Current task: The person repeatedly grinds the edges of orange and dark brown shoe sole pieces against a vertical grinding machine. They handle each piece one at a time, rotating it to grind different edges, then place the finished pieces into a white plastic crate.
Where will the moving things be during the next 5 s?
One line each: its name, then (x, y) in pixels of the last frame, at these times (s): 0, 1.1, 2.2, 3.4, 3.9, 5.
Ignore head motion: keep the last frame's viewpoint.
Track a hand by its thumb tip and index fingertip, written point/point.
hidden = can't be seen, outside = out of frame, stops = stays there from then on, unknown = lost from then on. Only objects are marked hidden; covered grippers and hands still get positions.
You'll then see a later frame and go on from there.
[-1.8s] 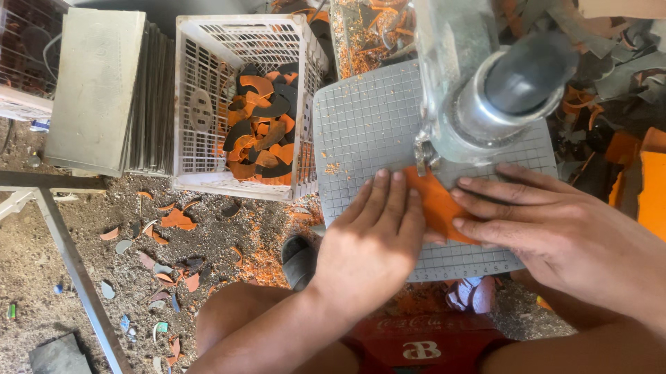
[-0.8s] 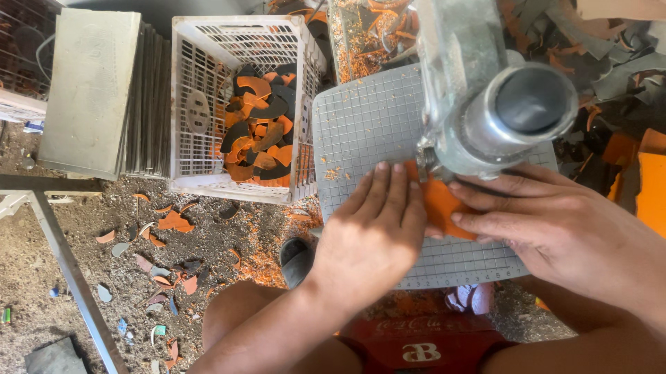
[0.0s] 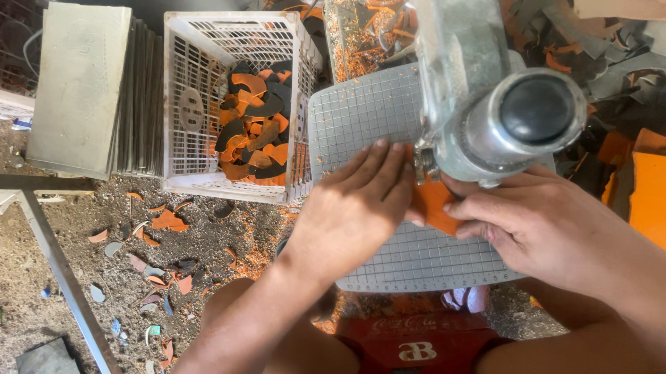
curved orange sole piece: (431, 197) (425, 178) (416, 142) (433, 129) (424, 116) hidden
left hand: (423, 212)/(402, 163) (403, 187)/(413, 147) (419, 231)/(402, 192) (404, 196)/(404, 174) (392, 178)/(394, 162) (232, 207)/(223, 220)
right hand: (483, 232)/(458, 217) (463, 214)/(452, 209) (447, 224)/(440, 208) (439, 220)/(450, 202) (452, 209)/(466, 199) (401, 290)/(390, 278)

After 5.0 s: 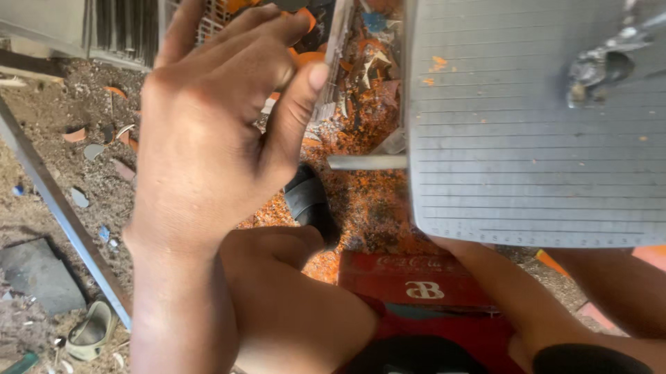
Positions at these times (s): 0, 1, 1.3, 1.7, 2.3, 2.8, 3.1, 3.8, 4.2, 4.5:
curved dark brown and orange sole piece: hidden (550, 190) (539, 199) (514, 160) (545, 139) (549, 131) (548, 130) (542, 124) (541, 120) (535, 111)
left hand: (309, 65)/(288, 88) (438, 142)/(433, 105) (469, 234)/(515, 193) (508, 229)/(507, 159) (545, 168)/(523, 113) (547, 157)/(526, 102) (546, 153)/(521, 99) (552, 141)/(522, 89) (540, 135)/(523, 73) (522, 123)/(518, 65)
right hand: (427, 229)/(416, 216) (617, 222)/(621, 174) (586, 182)/(565, 172) (543, 233)/(524, 191) (603, 181)/(562, 168) (602, 177)/(567, 164) (600, 175)/(564, 160) (593, 164)/(562, 151) (576, 161)/(568, 120) (556, 170)/(556, 140)

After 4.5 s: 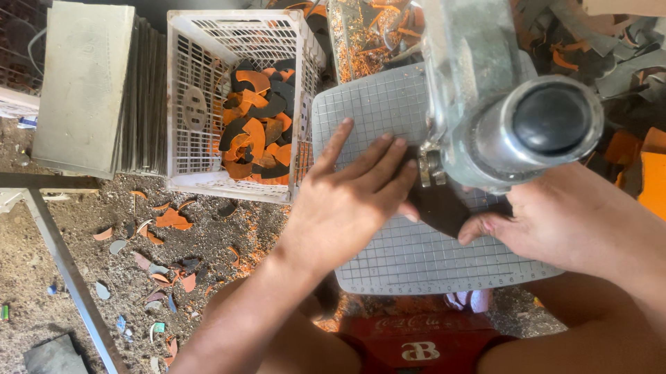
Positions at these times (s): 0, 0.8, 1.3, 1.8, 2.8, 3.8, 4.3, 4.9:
curved dark brown and orange sole piece: (434, 197) (426, 187) (421, 176) (423, 159) (420, 136) (429, 128) (402, 97) (277, 110)
left hand: (416, 212)/(405, 170) (406, 195)/(407, 153) (398, 183)/(413, 145) (405, 168)/(418, 114) (421, 205)/(398, 166) (415, 189)/(407, 149) (355, 155)/(377, 134) (204, 202)/(189, 161)
right hand: (468, 240)/(467, 213) (452, 227)/(455, 204) (428, 218)/(448, 189) (420, 212)/(456, 191) (459, 208)/(467, 179) (457, 206)/(460, 172) (542, 200)/(546, 192) (418, 264)/(422, 252)

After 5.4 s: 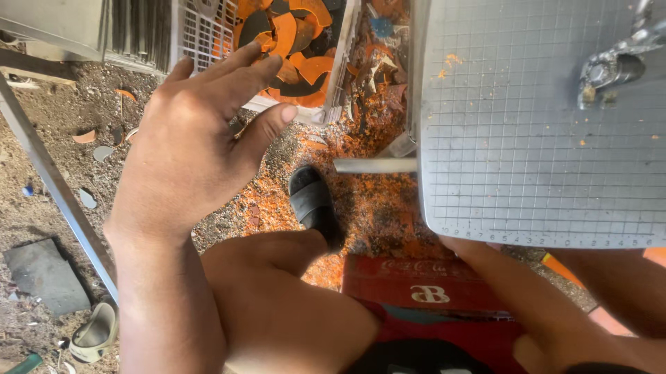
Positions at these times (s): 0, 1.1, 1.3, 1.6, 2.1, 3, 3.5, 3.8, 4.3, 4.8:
curved dark brown and orange sole piece: hidden (539, 161) (548, 152) (558, 141) (558, 136) (561, 124) (560, 116) (554, 110) (550, 102) (548, 98)
left hand: (298, 109)/(280, 68) (530, 228)/(500, 164) (536, 231)/(516, 153) (551, 228)/(518, 142) (547, 225)/(520, 139) (539, 193)/(518, 122) (535, 171)/(509, 110) (527, 156)/(505, 97) (514, 128)/(509, 67) (568, 156)/(515, 115)
right hand: (405, 227)/(409, 206) (571, 225)/(564, 188) (579, 221)/(571, 182) (589, 214)/(581, 171) (589, 207)/(579, 166) (573, 196)/(583, 157) (561, 183)/(572, 144) (542, 179)/(559, 141) (511, 172)/(539, 140) (574, 153)/(602, 94)

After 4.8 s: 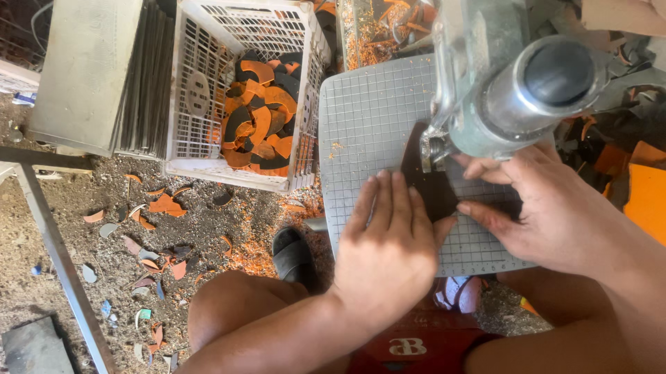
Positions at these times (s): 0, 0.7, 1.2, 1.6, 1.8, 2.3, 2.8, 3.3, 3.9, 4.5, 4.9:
curved dark brown and orange sole piece: (427, 178) (424, 172) (423, 159) (421, 146) (421, 143) (423, 132) (426, 123) (407, 96) (235, 100) stops
left hand: (450, 219)/(409, 190) (444, 213)/(410, 179) (431, 204)/(405, 167) (423, 195)/(404, 154) (420, 193)/(404, 152) (419, 177)/(407, 143) (416, 171)/(408, 134) (398, 134)/(386, 102) (245, 157)/(233, 164) (254, 207)/(234, 174) (278, 216)/(262, 180)
right hand: (464, 214)/(471, 170) (458, 214)/(465, 189) (452, 209)/(469, 183) (456, 196)/(470, 178) (456, 193)/(466, 176) (455, 188)/(466, 183) (455, 188)/(474, 177) (448, 177)/(463, 165) (491, 177)/(499, 165) (442, 221)/(448, 214) (423, 242)/(427, 231)

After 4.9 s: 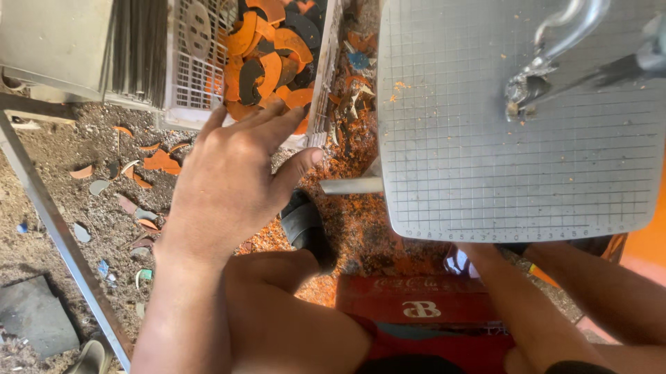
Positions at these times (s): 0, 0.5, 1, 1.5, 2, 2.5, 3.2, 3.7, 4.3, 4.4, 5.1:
wide orange sole piece: hidden hidden (468, 290) (470, 197) (495, 170) (516, 162) (518, 157) (521, 157) (521, 151) (521, 150) (515, 143)
left hand: (319, 153)/(300, 109) (323, 155)/(305, 119) (358, 142)/(345, 107) (457, 218)/(442, 150) (484, 208)/(470, 165) (524, 201)/(494, 155) (521, 189)/(499, 148) (508, 184)/(496, 147) (500, 173)/(487, 144) (498, 174)/(486, 143) (475, 157)/(480, 125)
right hand: (438, 204)/(442, 194) (446, 214)/(448, 195) (492, 288)/(470, 262) (532, 232)/(533, 192) (541, 237)/(513, 192) (551, 223)/(540, 183) (554, 219)/(543, 186) (552, 217)/(546, 187) (549, 213)/(543, 184) (545, 211)/(543, 184) (532, 197)/(535, 170)

